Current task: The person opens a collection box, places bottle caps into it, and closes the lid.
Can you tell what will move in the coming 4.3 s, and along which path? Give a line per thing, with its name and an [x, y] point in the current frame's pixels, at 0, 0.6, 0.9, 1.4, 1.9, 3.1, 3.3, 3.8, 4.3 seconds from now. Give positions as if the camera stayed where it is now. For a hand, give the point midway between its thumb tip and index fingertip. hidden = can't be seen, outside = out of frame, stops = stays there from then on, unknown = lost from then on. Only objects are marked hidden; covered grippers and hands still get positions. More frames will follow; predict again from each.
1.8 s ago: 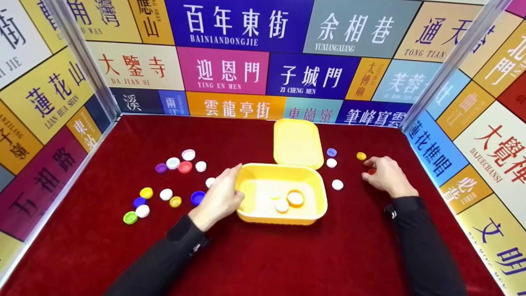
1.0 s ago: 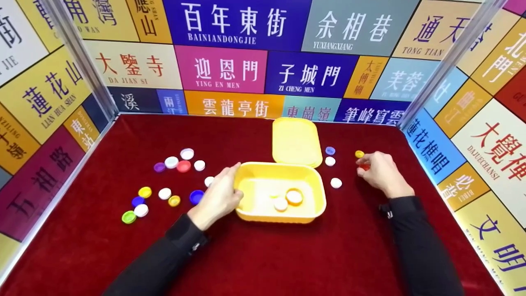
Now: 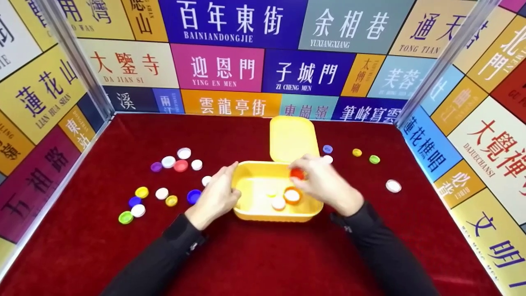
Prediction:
red bottle cap: [297, 173] [266, 198] [264, 205] stops
right hand: [296, 171] [265, 196] [267, 196] [273, 189] [283, 178] [326, 165] [328, 171] [329, 175] [332, 176]

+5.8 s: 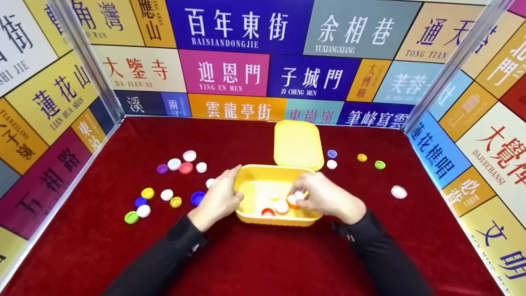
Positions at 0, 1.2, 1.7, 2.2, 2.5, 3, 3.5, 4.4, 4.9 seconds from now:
white bottle cap: [299, 196] [296, 213] stops
lavender bottle cap: [332, 154] [332, 154] [332, 154] [332, 154] [332, 154] [331, 152] [330, 149] [291, 175] [282, 189]
right hand: [299, 195] [296, 191] [309, 169] [332, 148] [334, 144] [334, 150] [330, 145] [292, 174] [288, 185]

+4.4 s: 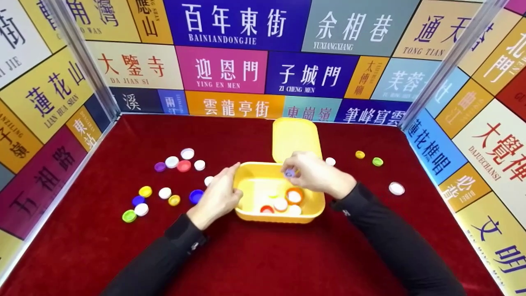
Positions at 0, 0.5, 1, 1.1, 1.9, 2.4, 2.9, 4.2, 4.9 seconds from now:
lavender bottle cap: [290, 173] [281, 186] stops
white bottle cap: [330, 161] [330, 161] [330, 161] [330, 161] [330, 161] [330, 161] [332, 162] [295, 156] [263, 188]
right hand: [291, 172] [287, 182] [289, 177] [290, 174] [324, 145] [329, 154] [332, 157] [294, 156] [264, 186]

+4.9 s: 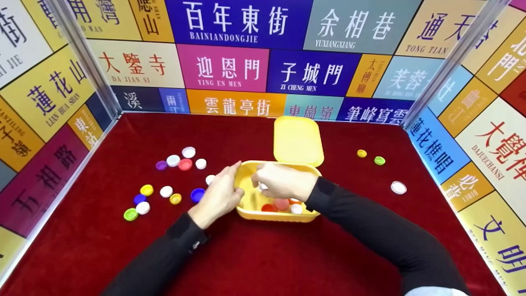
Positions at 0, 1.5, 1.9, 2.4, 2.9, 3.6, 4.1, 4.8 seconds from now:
yellow bottle cap: [362, 153] [362, 153] [362, 153] hidden hidden hidden [351, 146] [331, 145]
right hand: [265, 185] [290, 156] [312, 142] [337, 139] [353, 144] [359, 148] [351, 143] [330, 142]

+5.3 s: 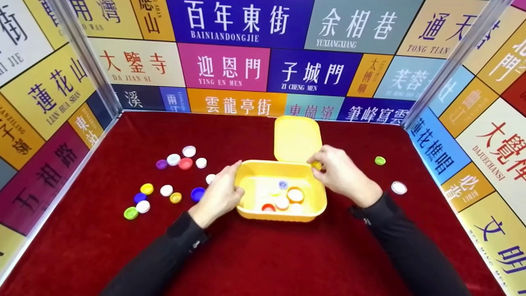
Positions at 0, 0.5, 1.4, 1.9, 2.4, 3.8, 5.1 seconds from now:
yellow bottle cap: [316, 165] [310, 186] [309, 201] stops
green bottle cap: [380, 160] [380, 160] [380, 160] [380, 160] [380, 160] hidden [365, 152]
right hand: [314, 163] [310, 184] [308, 183] [312, 171] [334, 155] [378, 152] [364, 148]

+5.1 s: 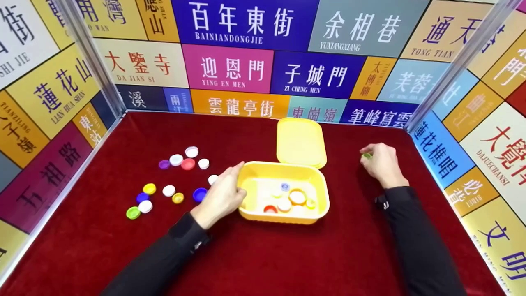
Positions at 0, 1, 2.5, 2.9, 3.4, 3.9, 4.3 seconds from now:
green bottle cap: [367, 155] [313, 165] [296, 193] stops
right hand: [367, 151] [311, 163] [300, 180] [309, 174] [334, 164] [370, 164] [387, 168]

